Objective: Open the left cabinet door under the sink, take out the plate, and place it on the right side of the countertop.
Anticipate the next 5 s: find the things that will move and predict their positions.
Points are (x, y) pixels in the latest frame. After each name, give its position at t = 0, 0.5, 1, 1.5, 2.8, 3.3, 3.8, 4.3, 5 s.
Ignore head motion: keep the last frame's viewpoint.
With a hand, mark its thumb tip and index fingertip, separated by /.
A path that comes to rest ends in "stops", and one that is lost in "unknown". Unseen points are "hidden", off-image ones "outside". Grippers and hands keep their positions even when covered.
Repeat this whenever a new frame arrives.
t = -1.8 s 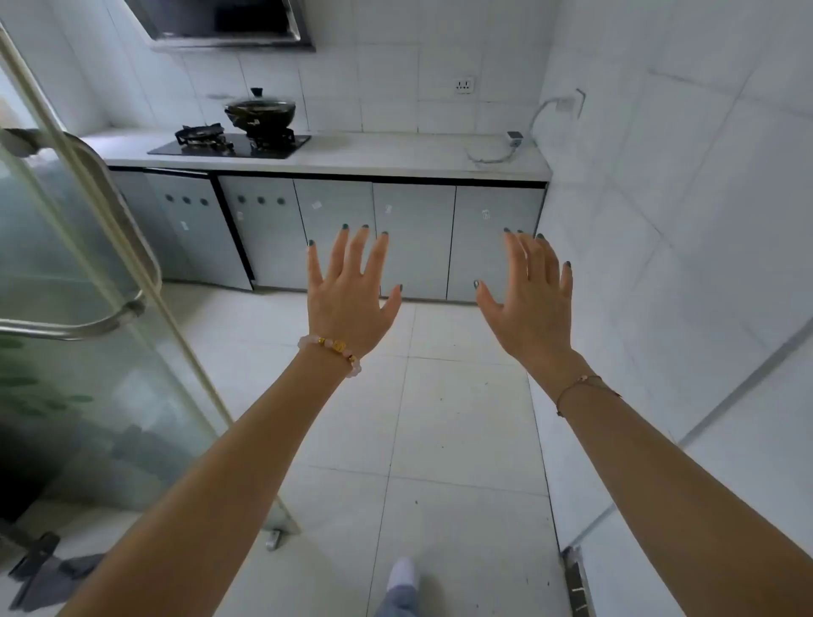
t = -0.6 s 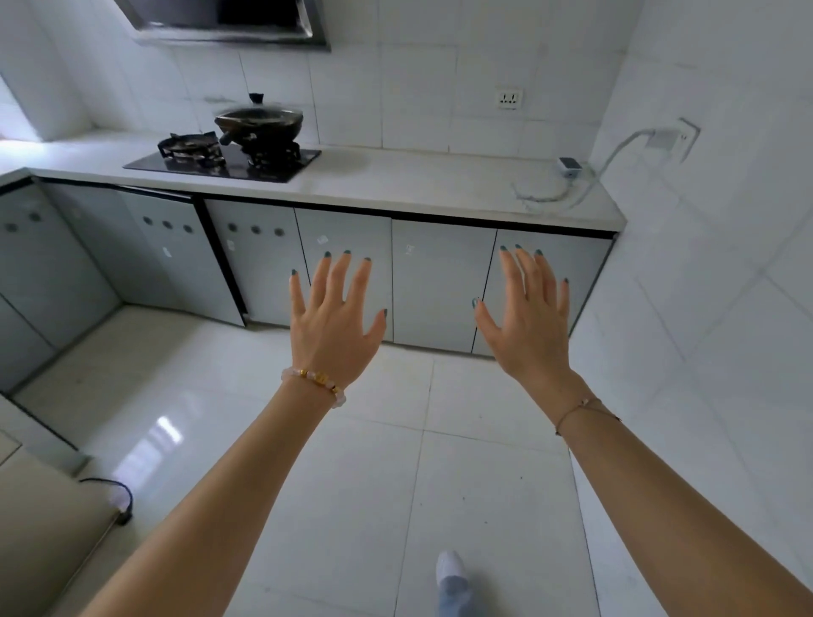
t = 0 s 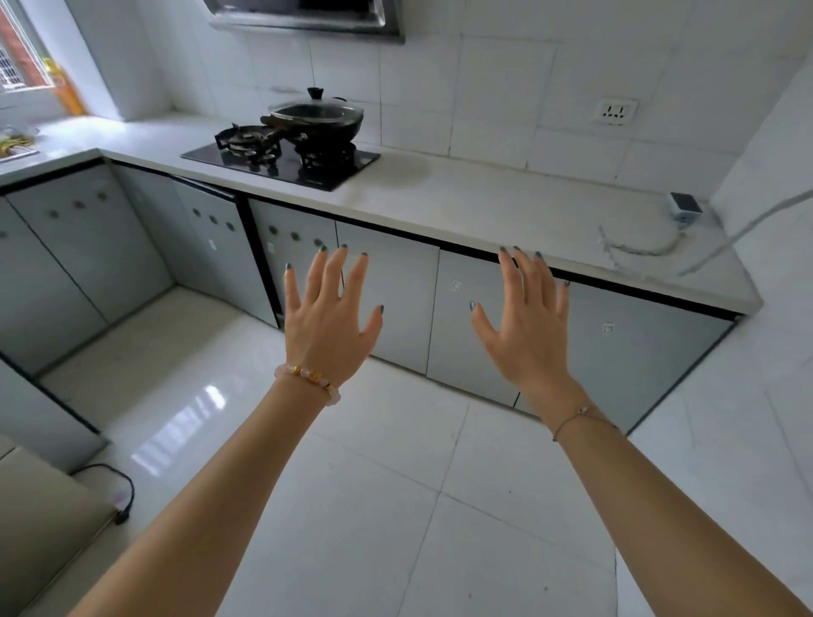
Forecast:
left hand: (378, 305)/(358, 257) (293, 247)/(271, 213) (148, 196)/(119, 164) (80, 190)/(45, 165) outside outside outside outside outside
right hand: (477, 302)/(505, 251) (366, 243)/(379, 203) (217, 182)/(223, 148) (141, 158)/(138, 130) (8, 127)/outside outside outside outside outside

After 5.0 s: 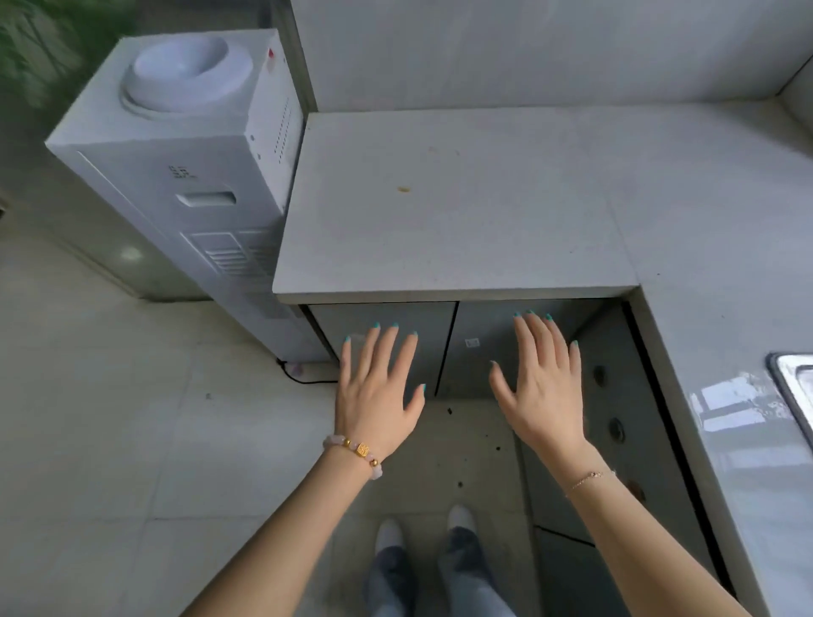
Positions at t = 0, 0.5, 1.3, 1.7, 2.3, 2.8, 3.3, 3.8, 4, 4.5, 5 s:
gray cabinet door with black frame: (375, 341) (375, 341) (375, 341) (378, 339) (351, 369) (323, 396) (313, 389) stops
gray cabinet door with black frame: (493, 345) (493, 345) (493, 345) (493, 345) (493, 345) (493, 345) (493, 345) (493, 345) (493, 345) (506, 351) (520, 372)
left hand: (416, 389)/(407, 340) (439, 337)/(433, 321) (420, 304)/(438, 296) (431, 313)/(440, 300) (369, 396)/(373, 402) (289, 429)/(289, 420) (324, 376)/(328, 354) (371, 352)/(385, 345) (368, 356)/(382, 349) (358, 364)/(372, 356) (364, 368)/(382, 364)
right hand: (496, 364)/(521, 322) (498, 354)/(511, 328) (506, 355)/(523, 324) (515, 356)/(534, 321) (476, 360)/(497, 316) (446, 366)/(466, 320) (473, 368)/(496, 325) (505, 327)/(480, 319) (511, 315)/(479, 305) (515, 317)/(482, 305) (541, 354)/(511, 356)

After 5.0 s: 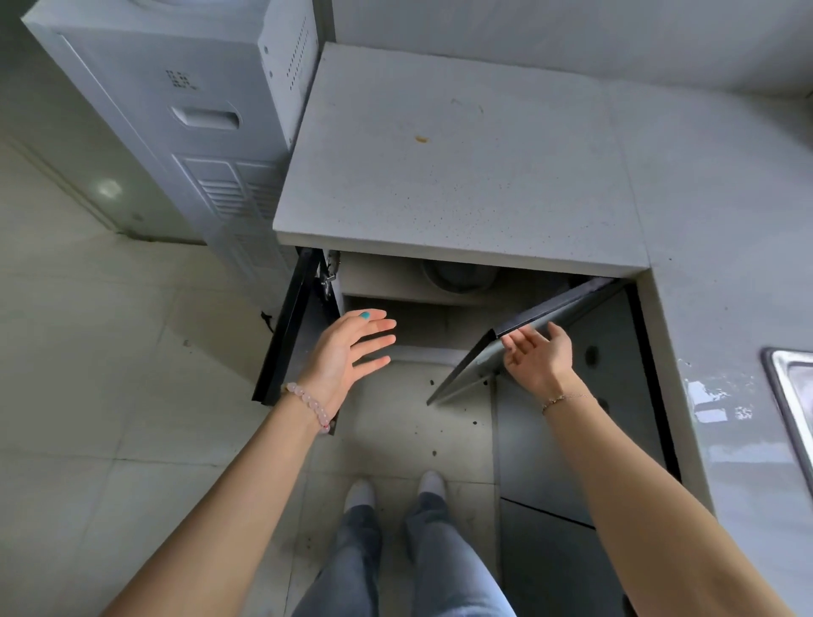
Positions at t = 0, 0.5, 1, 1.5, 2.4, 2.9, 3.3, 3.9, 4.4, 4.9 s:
white floral plate: (460, 272) (460, 272) (460, 272) (460, 272) (460, 272) (460, 272) (460, 272) (444, 267) (444, 316) (460, 361)
gray cabinet door with black frame: (514, 346) (540, 367) (562, 381) stops
left hand: (367, 315)/(386, 314) (383, 306)/(401, 310) (395, 315)/(413, 318) (410, 323)/(427, 325) (392, 328)/(403, 326) (385, 354)/(395, 350) (383, 355)/(393, 352) (388, 350)/(398, 348) (379, 350)/(392, 347) (345, 335)/(359, 328)
right hand: (544, 326)/(514, 325) (593, 370)/(581, 385) (632, 406)/(632, 424) (631, 413)/(635, 413) (491, 340)/(496, 320) (471, 309)/(468, 312) (469, 290)/(461, 294) (457, 293)/(461, 289) (463, 366)/(467, 362) (486, 421)/(487, 414)

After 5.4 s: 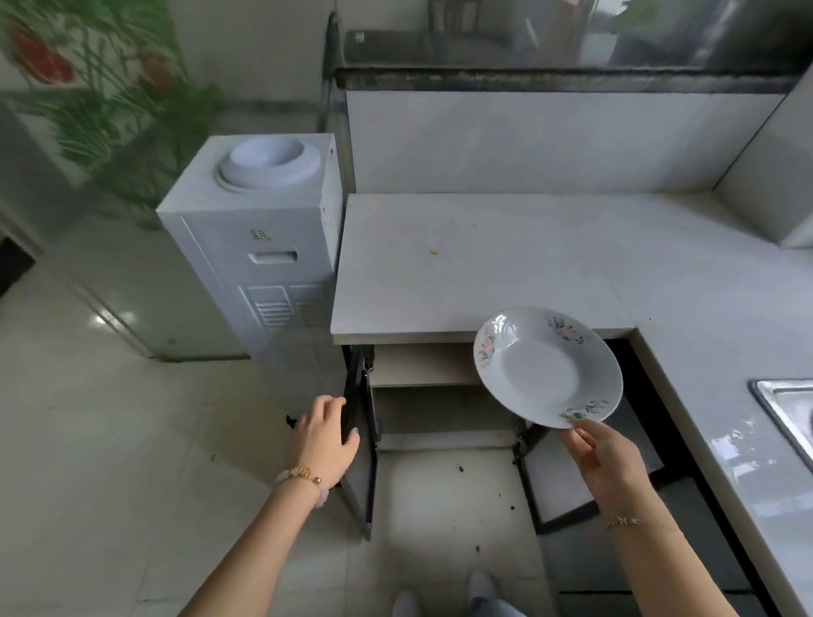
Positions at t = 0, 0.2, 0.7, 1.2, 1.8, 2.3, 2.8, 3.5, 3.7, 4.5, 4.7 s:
white floral plate: (547, 366) (560, 350) (610, 332) (670, 316) (712, 307) (653, 291) (586, 278) (580, 288) (578, 298) (485, 290) (473, 287)
gray cabinet door with black frame: (360, 433) (359, 438) (387, 426) (444, 402) (455, 379) stops
gray cabinet door with black frame: (582, 458) (582, 458) (582, 458) (582, 458) (582, 458) (582, 458) (582, 458) (593, 441) (597, 445) (540, 412) (544, 410)
left hand: (353, 424)/(342, 397) (354, 428)/(337, 418) (382, 409)/(385, 415) (488, 394)/(486, 392) (585, 364)/(588, 365) (563, 312)/(572, 303) (512, 301)/(515, 291) (501, 308)/(508, 300) (498, 312)/(506, 306) (419, 317)/(427, 307) (410, 317)/(418, 308)
right hand: (568, 424)/(566, 416) (578, 406)/(573, 396) (618, 387)/(617, 378) (663, 369)/(660, 361) (702, 359)/(689, 356) (649, 352)/(636, 344) (633, 457)/(637, 437) (656, 491)/(689, 483) (653, 500)/(688, 476) (515, 433)/(522, 407) (523, 409)/(512, 393)

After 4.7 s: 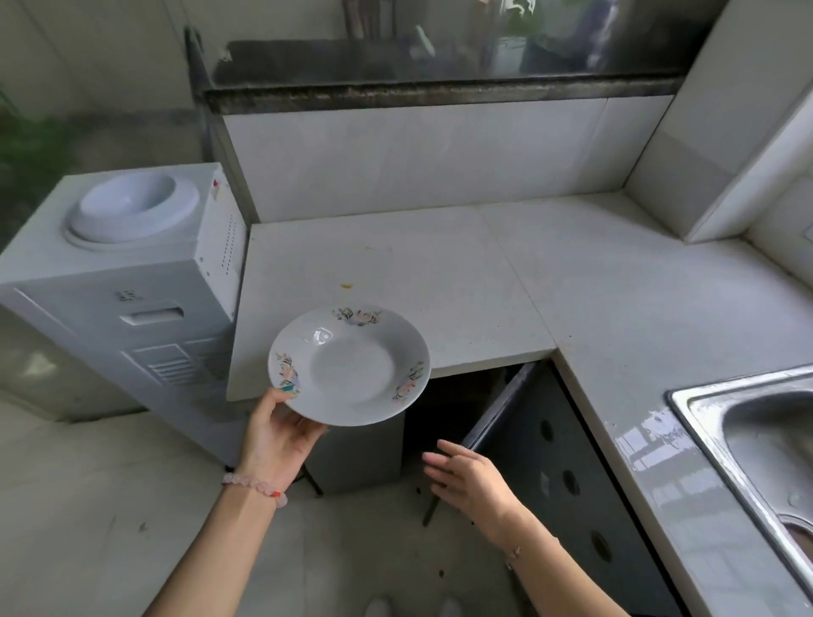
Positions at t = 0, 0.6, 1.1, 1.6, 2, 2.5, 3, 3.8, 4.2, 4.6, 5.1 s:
white floral plate: (349, 364) (400, 365) (437, 355) (493, 345) (618, 339) outside outside hidden hidden hidden hidden
gray cabinet door with black frame: (483, 435) (460, 451) (460, 451) (460, 451) (460, 451) hidden hidden hidden hidden hidden hidden
left hand: (297, 390)/(309, 376) (338, 388)/(352, 369) (372, 385)/(387, 361) (435, 372)/(438, 347) (552, 346)/(556, 323) (803, 395)/outside outside unknown
right hand: (444, 464)/(435, 443) (468, 393)/(451, 369) (501, 391)/(488, 361) (557, 377)/(545, 347) (681, 387)/(682, 349) outside outside unknown

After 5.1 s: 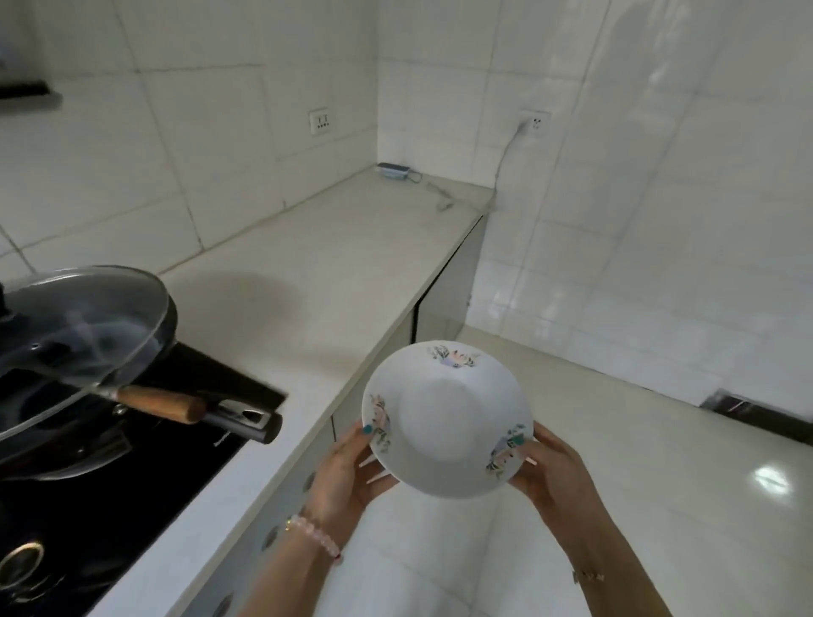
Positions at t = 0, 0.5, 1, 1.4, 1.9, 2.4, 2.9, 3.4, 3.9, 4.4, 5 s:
white floral plate: (447, 419) (433, 314) (363, 256) (311, 256) (257, 265) (235, 269) (204, 268) (199, 268) stops
left hand: (380, 430)/(393, 425) (381, 323)/(394, 323) (327, 276)/(336, 271) (287, 280)/(290, 271) (234, 291)/(231, 284) (208, 295)/(208, 289) (184, 292)/(180, 284) (179, 290)/(174, 286) (179, 289)/(170, 287) (179, 283)/(170, 283) (183, 231)/(193, 217)
right hand: (510, 448)/(494, 416) (481, 336)/(469, 317) (399, 263)/(384, 252) (345, 261)/(329, 252) (291, 263)/(277, 255) (267, 264)/(255, 258) (236, 267)/(226, 262) (230, 264)/(221, 258) (227, 260)/(219, 253) (242, 249)/(234, 248) (266, 198)/(256, 197)

